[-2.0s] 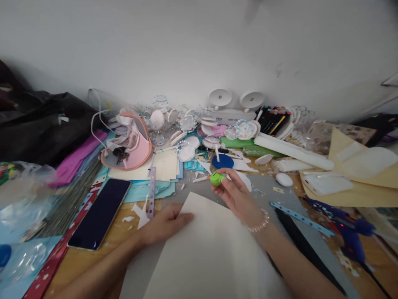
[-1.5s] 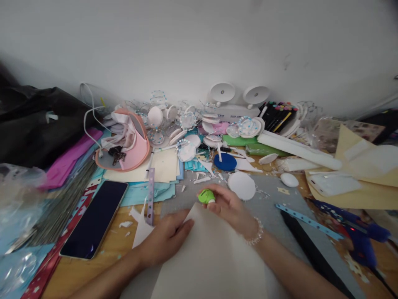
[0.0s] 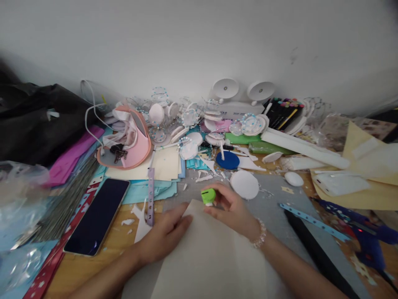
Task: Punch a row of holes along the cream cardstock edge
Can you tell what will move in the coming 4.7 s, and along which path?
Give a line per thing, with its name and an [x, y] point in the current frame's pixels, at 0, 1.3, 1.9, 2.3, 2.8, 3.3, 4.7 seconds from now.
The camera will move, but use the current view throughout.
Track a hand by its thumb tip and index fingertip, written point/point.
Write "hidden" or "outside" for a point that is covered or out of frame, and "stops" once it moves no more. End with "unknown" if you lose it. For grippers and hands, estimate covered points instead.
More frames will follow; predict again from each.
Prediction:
small green craft punch: [208, 196] [200, 211] [200, 210] [201, 207] [207, 204] [207, 206] [203, 206]
cream cardstock sheet: [210, 256] [212, 266] [207, 280] [207, 278] [203, 272] stops
left hand: [192, 218]/[193, 224] [192, 219]/[191, 228] [205, 230]/[194, 211] [209, 227]/[197, 208] [195, 210]/[186, 218] [189, 211]/[177, 220] [202, 216]/[196, 206]
right hand: [205, 208]/[204, 193] [197, 226]/[191, 208] [196, 219]/[197, 215] [198, 215]/[197, 209] [202, 217]/[199, 198] [203, 218]/[199, 199] [198, 215]/[195, 201]

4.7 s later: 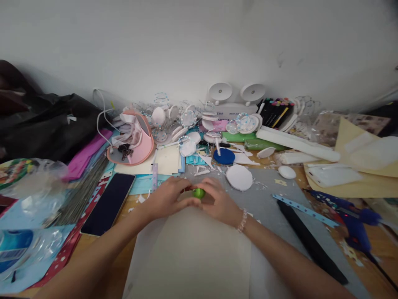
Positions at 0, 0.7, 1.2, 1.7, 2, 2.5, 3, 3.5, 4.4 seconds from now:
small green craft punch: [199, 194] [208, 179] [207, 181] [206, 182] [207, 182] [206, 183] [206, 183] [206, 180] [221, 183]
left hand: [198, 200]/[193, 195] [190, 186]/[193, 190] [192, 181]/[197, 181] [191, 187]/[197, 181] [191, 186]/[196, 181] [191, 182]/[194, 179] [193, 173]/[192, 175] [187, 208]/[191, 209] [185, 200]/[190, 189]
right hand: [194, 201]/[192, 189] [203, 184]/[204, 180] [204, 186]/[203, 181] [203, 187]/[202, 182] [203, 187]/[202, 182] [203, 187]/[202, 183] [202, 188]/[202, 184] [202, 185]/[202, 173] [226, 169]/[209, 190]

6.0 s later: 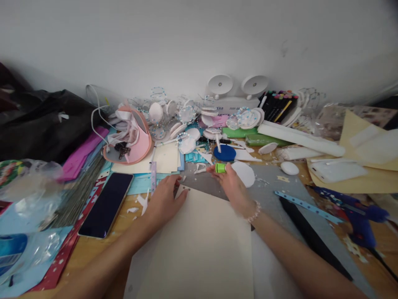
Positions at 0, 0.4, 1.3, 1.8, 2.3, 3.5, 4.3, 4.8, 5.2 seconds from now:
small green craft punch: [220, 168] [216, 176] [203, 195] [198, 200] [196, 204] [199, 203] [196, 208] [202, 204] [201, 204]
cream cardstock sheet: [200, 248] [201, 248] [198, 249] [197, 250] [194, 255] [192, 254] [192, 257] stops
left hand: [184, 189]/[183, 180] [183, 191]/[185, 184] [182, 200]/[185, 198] [182, 201]/[188, 200] [197, 228]/[194, 189] [182, 199]/[194, 191] [196, 225]/[198, 194] [184, 203]/[196, 195] [191, 206]/[194, 198]
right hand: [229, 163]/[211, 170] [219, 173]/[212, 181] [199, 207]/[196, 191] [195, 213]/[191, 197] [191, 215]/[192, 203] [194, 215]/[194, 203] [192, 217]/[192, 208] [198, 220]/[196, 203] [195, 214]/[197, 203]

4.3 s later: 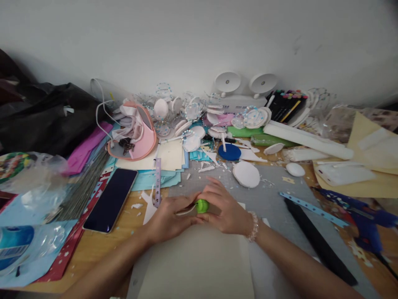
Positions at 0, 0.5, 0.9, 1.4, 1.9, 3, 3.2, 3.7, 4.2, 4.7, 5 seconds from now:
small green craft punch: [201, 206] [208, 202] [206, 202] [206, 204] [206, 200] [207, 202] [206, 199] [208, 199] [208, 202] [208, 203] [210, 199]
cream cardstock sheet: [198, 254] [198, 253] [199, 255] [198, 262] [196, 259] [193, 260] [193, 258] [191, 256] [186, 258] [187, 259] [183, 257]
left hand: [202, 223]/[204, 192] [190, 201]/[202, 193] [197, 204]/[200, 196] [206, 214]/[197, 202] [206, 216]/[195, 201] [209, 215]/[198, 199] [208, 211]/[198, 199] [206, 220]/[194, 192] [209, 218]/[193, 196] [211, 219]/[199, 205] [205, 221]/[195, 196]
right hand: [198, 215]/[198, 206] [203, 218]/[202, 201] [200, 212]/[202, 201] [202, 212]/[208, 206] [202, 209]/[204, 201] [203, 210]/[208, 204] [204, 206]/[208, 203] [205, 211]/[205, 198] [205, 213]/[208, 205] [206, 211]/[208, 208] [206, 212]/[207, 199]

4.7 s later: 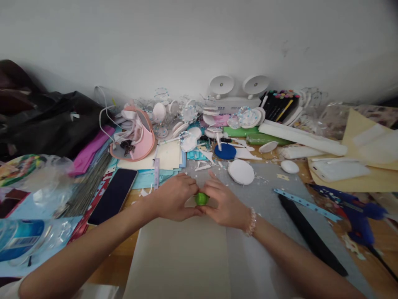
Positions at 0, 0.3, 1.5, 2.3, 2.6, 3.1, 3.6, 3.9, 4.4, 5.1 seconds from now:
small green craft punch: [201, 199] [204, 195] [202, 199] [204, 195] [204, 196] [203, 198] [203, 196] [205, 195] [204, 197] [208, 183]
cream cardstock sheet: [181, 249] [177, 248] [177, 250] [172, 248] [172, 249] [170, 250] [168, 248] [165, 248] [165, 250] [164, 247]
left hand: [204, 213]/[194, 201] [199, 215]/[190, 192] [206, 213]/[194, 197] [200, 211]/[191, 188] [201, 215]/[190, 192] [206, 213]/[195, 196] [205, 217]/[195, 190] [201, 214]/[194, 187] [206, 212]/[195, 198] [198, 205]/[192, 189]
right hand: [199, 206]/[202, 203] [199, 207]/[200, 195] [200, 205]/[205, 204] [200, 206]/[200, 194] [200, 204]/[203, 199] [202, 205]/[203, 201] [201, 207]/[202, 196] [201, 205]/[202, 197] [202, 205]/[204, 202] [204, 193]/[203, 182]

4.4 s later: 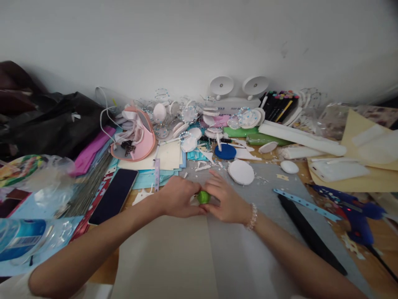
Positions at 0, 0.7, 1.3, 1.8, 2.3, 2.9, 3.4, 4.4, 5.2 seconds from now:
small green craft punch: [203, 197] [208, 183] [213, 171] [200, 187] [221, 175] [295, 195] [235, 177] [198, 186] [196, 188]
cream cardstock sheet: [165, 249] [164, 246] hidden hidden hidden [219, 270] [225, 274] [224, 231] [225, 236]
left hand: [205, 211]/[195, 197] [198, 204]/[192, 189] unknown
right hand: [202, 204]/[204, 201] [204, 193]/[203, 182] [218, 168]/[204, 171] [196, 193]/[195, 178] [226, 170]/[207, 173] [310, 175]/[265, 196] [231, 180]/[228, 181] [197, 197]/[193, 179] [195, 199]/[191, 181]

